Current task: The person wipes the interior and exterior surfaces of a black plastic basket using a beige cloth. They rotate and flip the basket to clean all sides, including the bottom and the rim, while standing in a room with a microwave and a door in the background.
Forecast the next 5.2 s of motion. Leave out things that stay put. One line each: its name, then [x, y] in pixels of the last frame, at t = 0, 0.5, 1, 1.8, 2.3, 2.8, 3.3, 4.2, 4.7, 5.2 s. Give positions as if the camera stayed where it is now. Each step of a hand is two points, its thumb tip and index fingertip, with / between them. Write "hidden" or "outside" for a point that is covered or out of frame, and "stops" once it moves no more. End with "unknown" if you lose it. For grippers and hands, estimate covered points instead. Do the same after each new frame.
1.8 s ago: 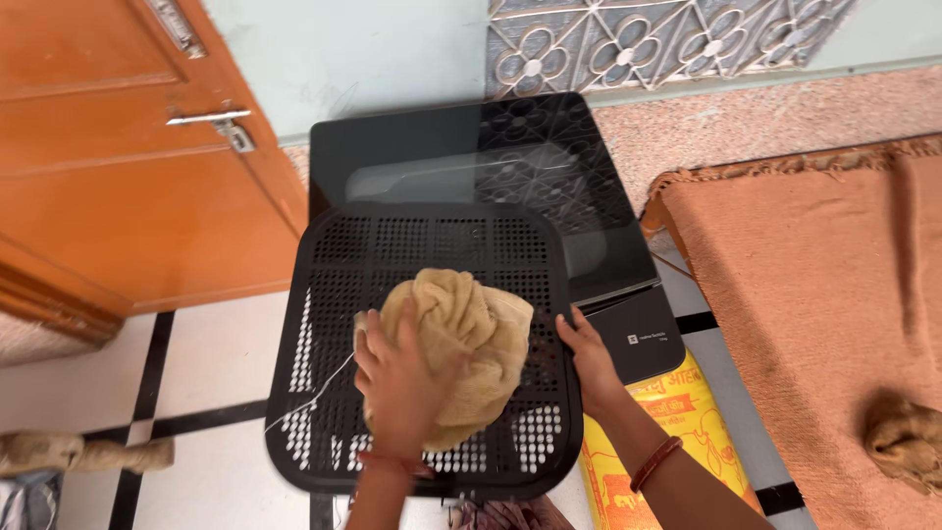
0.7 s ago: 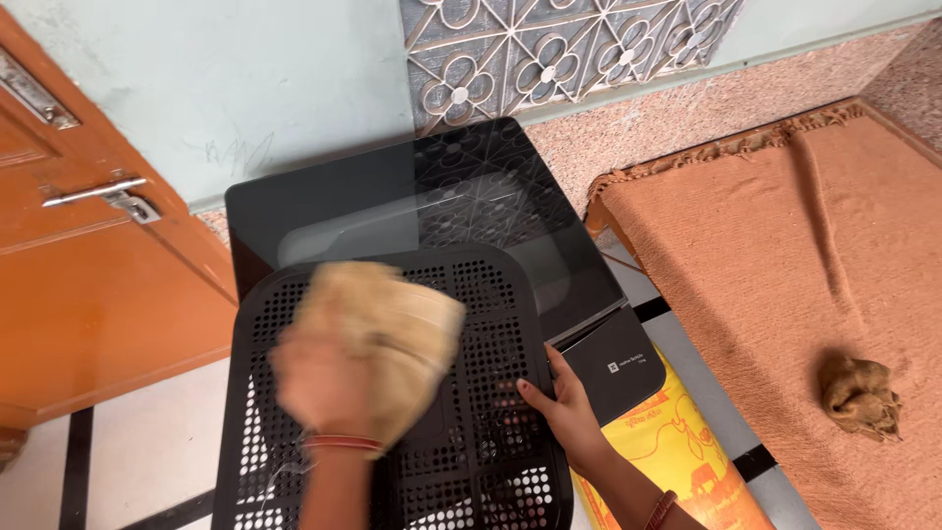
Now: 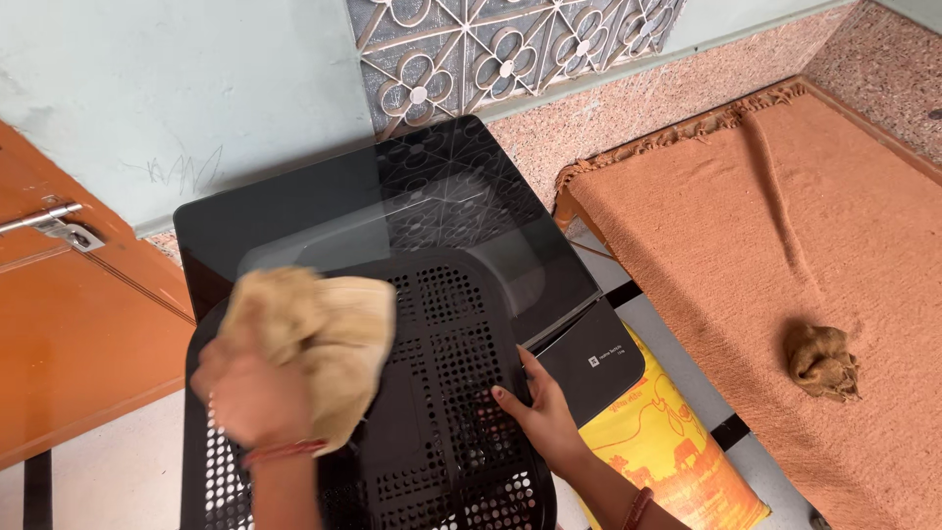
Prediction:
black perforated plastic basket panel: [362, 409] [358, 414] [366, 434] [372, 437] [368, 441] [373, 439] [388, 456] [432, 431] stops
beige cloth: [312, 346] [408, 426] [479, 480] outside [375, 455] [330, 456] [391, 481] [377, 363] [394, 425] outside
left hand: [326, 349]/[274, 299] [378, 447]/[366, 385] [492, 519]/[478, 443] outside/[376, 494] [406, 504]/[366, 447] [362, 455]/[274, 430] outside outside outside outside/[257, 529]
right hand: [494, 390]/[510, 347] [495, 392]/[503, 350] [500, 390]/[505, 351] [506, 392]/[508, 353] [501, 398]/[509, 353] [503, 393]/[507, 355] [483, 384]/[502, 337] [357, 383]/[336, 314] [385, 438]/[358, 379] outside

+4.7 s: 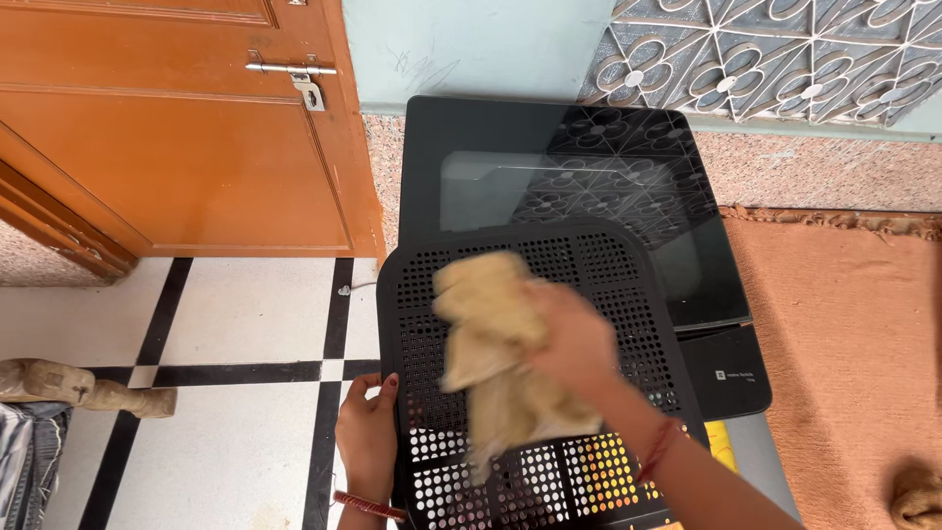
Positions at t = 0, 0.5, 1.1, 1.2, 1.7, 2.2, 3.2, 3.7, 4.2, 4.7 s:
black perforated plastic basket panel: [533, 368] [529, 369] [510, 342] [506, 345] [504, 353] [514, 385] [496, 399] [499, 367] [471, 368] [491, 382]
beige cloth: [497, 346] [425, 414] [424, 436] [427, 440] [473, 423] [523, 388] [471, 367] [479, 323] [549, 324] [563, 391]
left hand: [391, 383]/[386, 394] [366, 379]/[364, 368] [358, 341]/[346, 353] [356, 342]/[343, 353] [353, 344]/[343, 353] [378, 371]/[367, 380] [361, 343]/[366, 351] [486, 339]/[441, 280] [598, 371]/[571, 301] [611, 449]/[604, 385]
right hand: [517, 340]/[522, 280] [459, 475]/[451, 385] [459, 503]/[465, 411] [470, 508]/[469, 420] [484, 484]/[520, 401] [518, 396]/[570, 348] [632, 401]/[681, 412] [632, 375]/[634, 388] [612, 384]/[618, 400] [632, 374]/[622, 384]

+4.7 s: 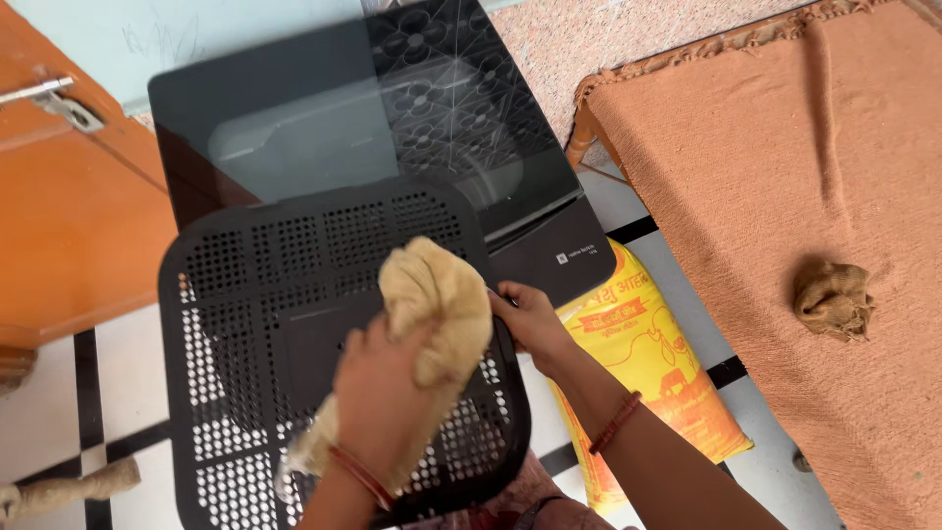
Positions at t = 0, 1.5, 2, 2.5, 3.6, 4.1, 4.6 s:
black perforated plastic basket panel: [339, 350] [327, 334] [344, 344] [351, 352] [358, 352] [366, 350] [374, 334]
beige cloth: [424, 331] [149, 491] [252, 339] [373, 288] [356, 282] [245, 365] [309, 377]
left hand: [456, 376]/[438, 315] [217, 508]/[129, 474] [274, 372]/[225, 334] [367, 324]/[337, 300] [391, 337]/[361, 281] [284, 385]/[217, 351] [243, 435]/[253, 423]
right hand: [485, 290]/[482, 303] [475, 277]/[473, 292] [480, 286]/[486, 311] [479, 288]/[488, 312] [482, 289]/[490, 306] [487, 285]/[493, 303] [459, 274]/[489, 246]

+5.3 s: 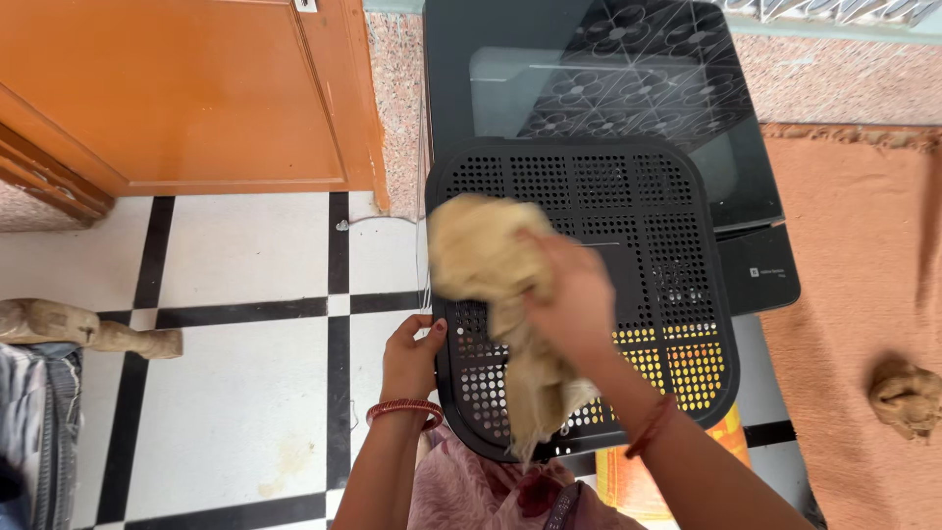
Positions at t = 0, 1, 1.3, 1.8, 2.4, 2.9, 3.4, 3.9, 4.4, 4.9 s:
black perforated plastic basket panel: [574, 287] [575, 269] [570, 274] [560, 284] [557, 262] [563, 262] [560, 271] [543, 276] [553, 281] [546, 193]
beige cloth: [503, 287] [541, 325] [562, 340] [566, 356] [570, 295] [469, 288] [501, 259] [651, 271] [376, 354] [277, 346]
left hand: [441, 325]/[444, 327] [443, 302]/[434, 312] [429, 299]/[428, 309] [407, 301]/[393, 307] [688, 364]/[661, 276] [553, 329]/[507, 286] [534, 307]/[505, 258] [662, 301]/[665, 263] [408, 322]/[324, 313] [316, 348]/[251, 305]
right hand: [528, 294]/[529, 234] [541, 351]/[592, 295] [582, 349]/[627, 301] [699, 336]/[718, 334] [699, 275]/[678, 295] [698, 278]/[684, 302] [694, 283]/[680, 304] [684, 297]/[678, 306] [695, 296]/[682, 322] [777, 235]/[779, 195]

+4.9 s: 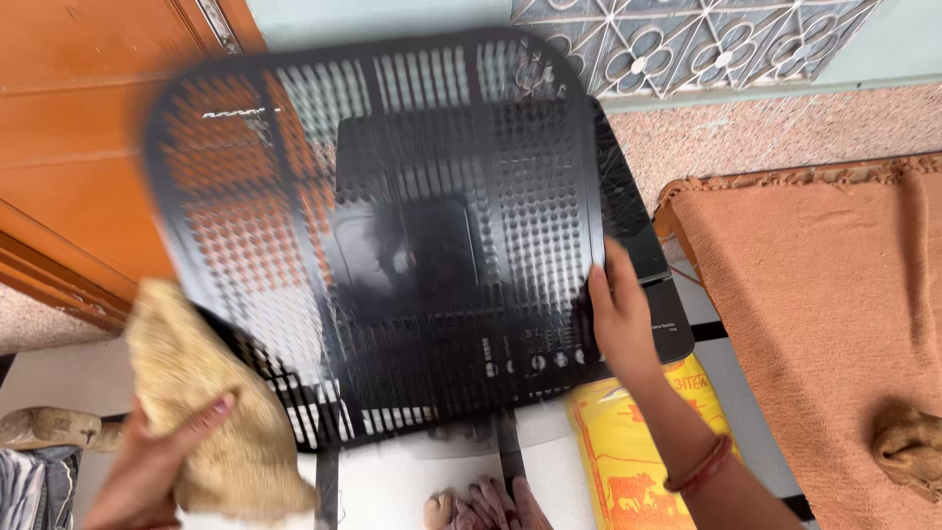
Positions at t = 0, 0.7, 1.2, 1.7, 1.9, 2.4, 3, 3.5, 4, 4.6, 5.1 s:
black perforated plastic basket panel: [400, 258] [429, 297] [460, 301] [454, 314] [450, 314] [458, 317] [455, 318] [450, 322] [453, 324] [453, 305] [452, 310]
beige cloth: [213, 412] [177, 256] [181, 315] [354, 309] [420, 309] [385, 279] [461, 257] [564, 318] [419, 282] [374, 351] [537, 378]
left hand: [220, 405]/[181, 375] [219, 313]/[171, 280] [207, 336]/[125, 300] [351, 313]/[315, 264] [451, 351]/[434, 307] [399, 297]/[366, 262] [439, 256]/[413, 247] [546, 359]/[572, 314] [428, 319]/[419, 257] [401, 390]/[372, 346] [552, 442]/[530, 383]
right hand: [593, 271]/[597, 237] [615, 276]/[584, 259] [607, 304]/[592, 289] [582, 318]/[579, 315] [583, 324]/[587, 322] [595, 324]/[599, 321] [595, 326]/[594, 325] [587, 331]/[590, 325] [596, 327]/[593, 326] [594, 314]/[592, 311] [594, 308]/[588, 304]

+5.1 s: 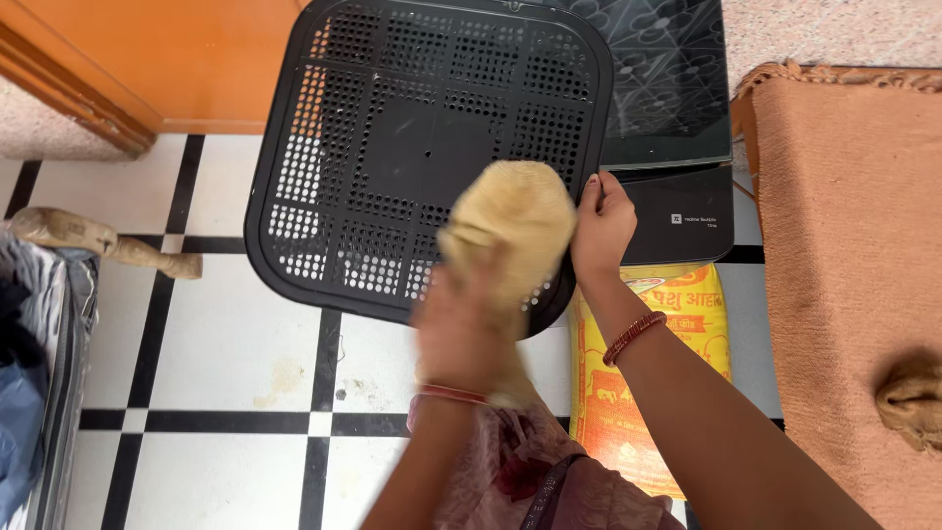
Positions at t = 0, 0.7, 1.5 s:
black perforated plastic basket panel: [428, 155] [438, 181] [450, 192]
beige cloth: [503, 243] [448, 233] [445, 232]
left hand: [503, 311]/[489, 244] [388, 234]/[351, 195] [296, 247]/[304, 252]
right hand: [594, 178]/[592, 176] [592, 186]/[590, 182] [449, 225]/[477, 160]

